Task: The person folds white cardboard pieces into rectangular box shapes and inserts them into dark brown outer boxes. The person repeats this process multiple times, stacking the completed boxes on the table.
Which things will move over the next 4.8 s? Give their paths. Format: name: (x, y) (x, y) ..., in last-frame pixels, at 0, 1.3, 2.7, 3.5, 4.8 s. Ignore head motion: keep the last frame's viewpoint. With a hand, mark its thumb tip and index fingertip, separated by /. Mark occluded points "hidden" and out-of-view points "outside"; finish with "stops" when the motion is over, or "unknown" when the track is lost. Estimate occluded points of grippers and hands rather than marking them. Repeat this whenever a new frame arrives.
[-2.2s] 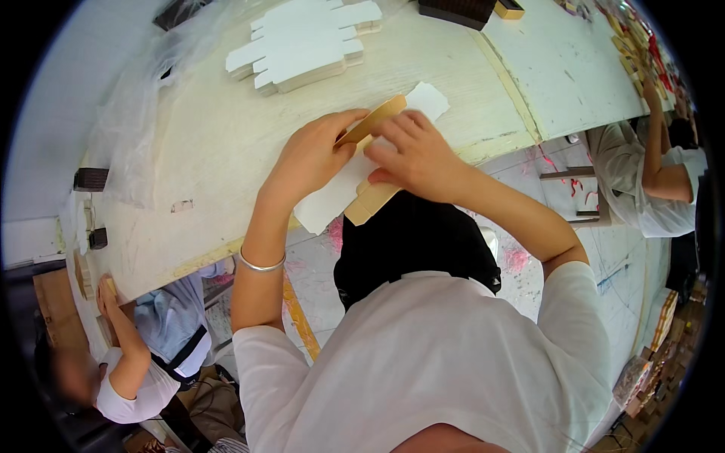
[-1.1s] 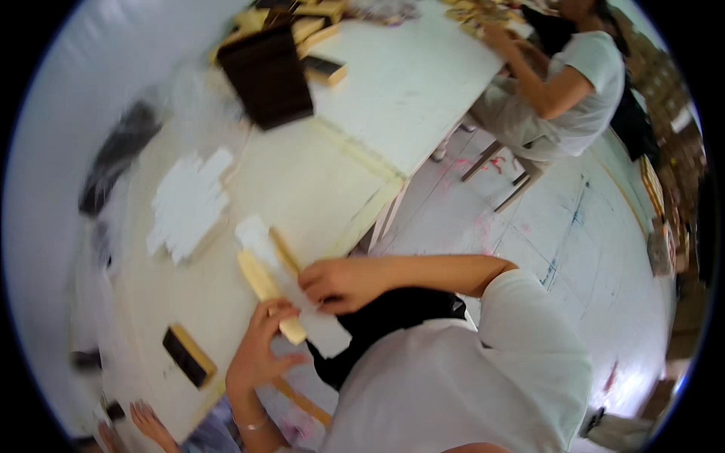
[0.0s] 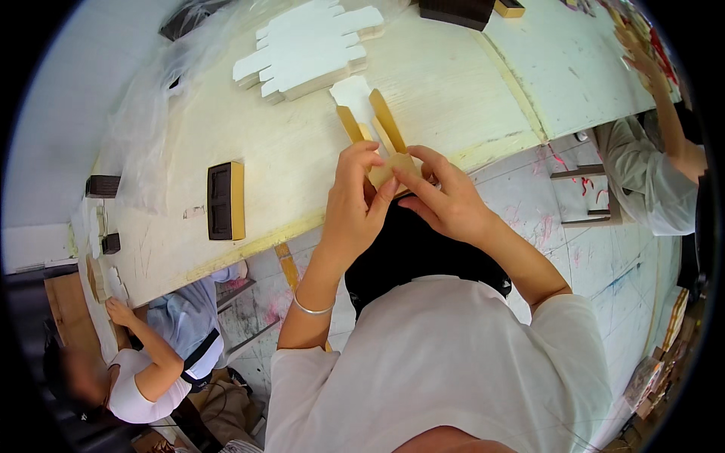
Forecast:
white and gold cardboard box blank: (376, 138) (387, 164) (375, 142) (370, 155) (372, 182)
dark brown plastic tray: hidden hidden hidden outside (371, 167)
left hand: (399, 179)/(385, 171) (388, 218)/(381, 189) (391, 201)/(372, 196) (360, 194)/(334, 140) (350, 197)/(347, 134)
right hand: (407, 190)/(401, 174) (422, 190)/(417, 179) (400, 200)/(385, 183) outside (426, 188)/(391, 157)

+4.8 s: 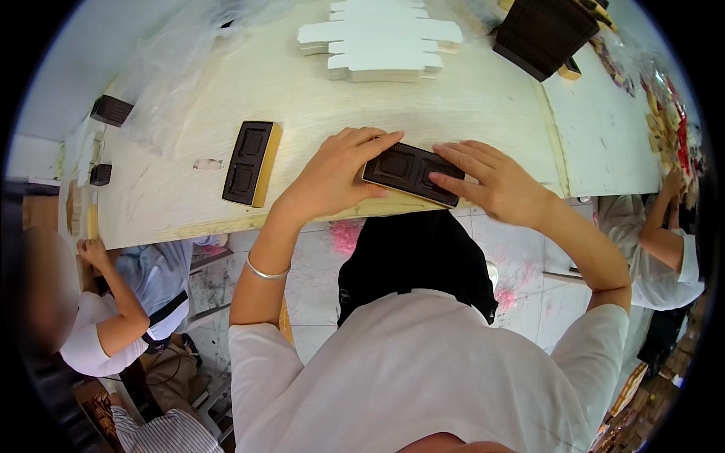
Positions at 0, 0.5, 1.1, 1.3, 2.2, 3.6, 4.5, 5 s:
gold box with brown insert: (252, 163) (252, 163) (292, 175) (444, 230) hidden hidden hidden hidden
white and gold cardboard box blank: hidden hidden hidden hidden (381, 24) (403, 191) (389, 172) (409, 173)
left hand: (382, 196)/(401, 134) (386, 207)/(409, 166) (297, 205)/(253, 157) (404, 266)/(394, 182) (366, 201)/(358, 166) (361, 170)/(362, 124) (362, 160)/(393, 126) (395, 232)/(409, 202)
right hand: (458, 208)/(436, 170) (435, 207)/(422, 168) (562, 111)/(573, 19) (460, 277)/(429, 225) (410, 59)/(410, 51) (442, 248)/(425, 212) (400, 188)/(402, 183) (419, 215)/(425, 201)

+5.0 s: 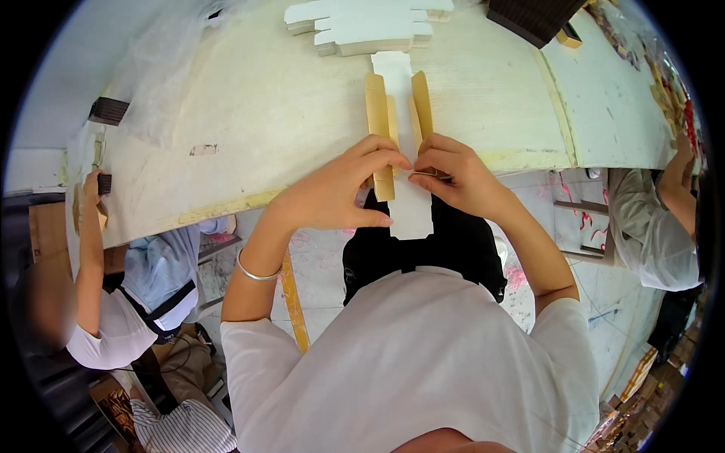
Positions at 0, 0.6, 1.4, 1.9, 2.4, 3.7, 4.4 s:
white and gold cardboard box blank: (401, 142) (401, 143) (399, 120) (394, 142) (399, 142) (417, 148) (430, 135)
left hand: (390, 202)/(403, 171) (420, 188)/(406, 177) (399, 184)/(395, 174) (391, 195)/(390, 167) (410, 172)/(402, 162) (384, 181)/(392, 107) (416, 168)/(402, 112)
right hand: (415, 184)/(421, 170) (442, 205)/(419, 176) (420, 191)/(401, 168) (435, 179)/(419, 161) (422, 177)/(420, 164) (467, 171)/(452, 171) unknown

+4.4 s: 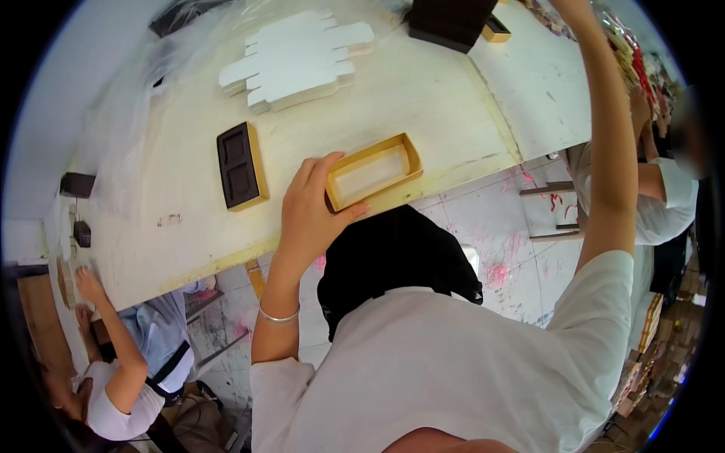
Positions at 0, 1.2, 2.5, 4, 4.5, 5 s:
white and gold cardboard box blank: (373, 171) (374, 191) (378, 209) hidden hidden hidden
dark brown plastic tray: hidden (371, 179) (375, 199) hidden hidden hidden
white and gold cardboard box blank: hidden hidden (292, 51) (294, 54) (340, 180) (344, 174)
left hand: (366, 205)/(342, 155) (363, 216)/(348, 153) (368, 211)/(340, 148) (304, 108)/(297, 107) (353, 225)/(343, 211) (338, 208)/(317, 191)
right hand: outside (429, 172)/(396, 162) (408, 224)/(388, 178) (373, 107)/(361, 77) (395, 211)/(383, 202) (369, 206)/(367, 200)

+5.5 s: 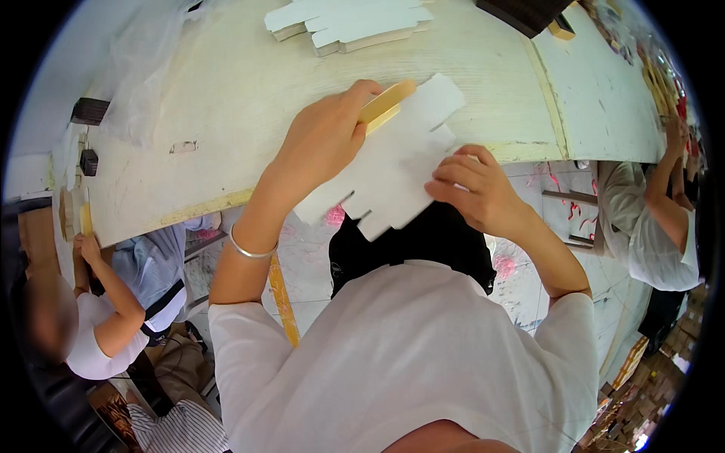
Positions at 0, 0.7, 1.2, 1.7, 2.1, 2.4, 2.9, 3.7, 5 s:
white and gold cardboard box blank: (391, 156) (376, 141) (405, 137) (409, 137) (411, 124) (413, 112) (410, 114) (403, 125) (386, 108)
left hand: (359, 125)/(372, 94) (356, 121)/(375, 90) (364, 191)/(393, 167) (416, 184)/(409, 168) (417, 201)/(410, 157) (413, 171)/(404, 138) (416, 172)/(409, 154) (381, 178)/(385, 143) (404, 153)/(395, 142)
right hand: (447, 197)/(431, 182) (389, 147)/(383, 151) (421, 191)/(420, 167) (431, 193)/(422, 165) (434, 192)/(428, 174) (428, 173)/(431, 144) (427, 176)/(423, 156) (451, 152)/(433, 128) (423, 151)/(424, 130)

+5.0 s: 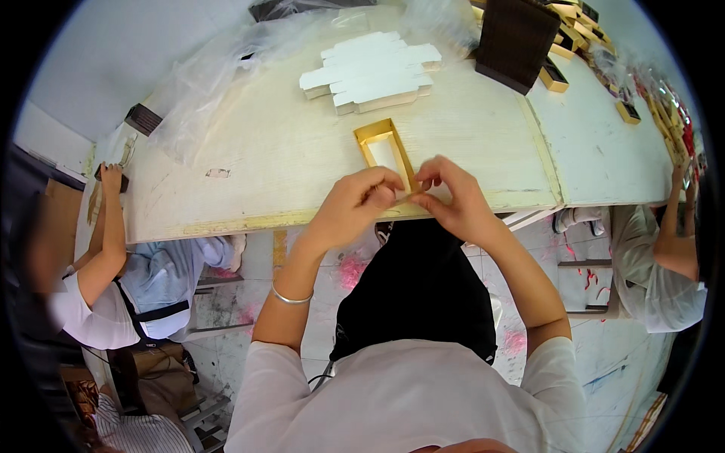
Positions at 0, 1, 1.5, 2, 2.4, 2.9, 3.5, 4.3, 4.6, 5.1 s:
white and gold cardboard box blank: (386, 159) (400, 170) (408, 165) (409, 163) (419, 174) (412, 175) hidden hidden hidden hidden
dark brown plastic tray: hidden outside outside (437, 143) (403, 153) (399, 157) hidden hidden hidden hidden
white and gold cardboard box blank: (370, 68) (370, 68) (370, 68) (370, 68) (370, 68) (370, 68) (370, 68) (352, 73) (373, 73) (401, 168)
left hand: (401, 200)/(394, 190) (369, 196)/(376, 129) (388, 197)/(375, 147) (400, 190)/(390, 137) (400, 189)/(396, 137) (400, 195)/(400, 135) (318, 163)/(302, 131) (363, 122)/(353, 88) (359, 111)/(366, 104) (389, 207)/(384, 188)
right hand: (419, 200)/(418, 178) (475, 124)/(454, 102) (544, 16)/(546, 9) (463, 107)/(470, 130) (458, 144)/(432, 125) (453, 205)/(428, 153) (599, 49)/outside unknown

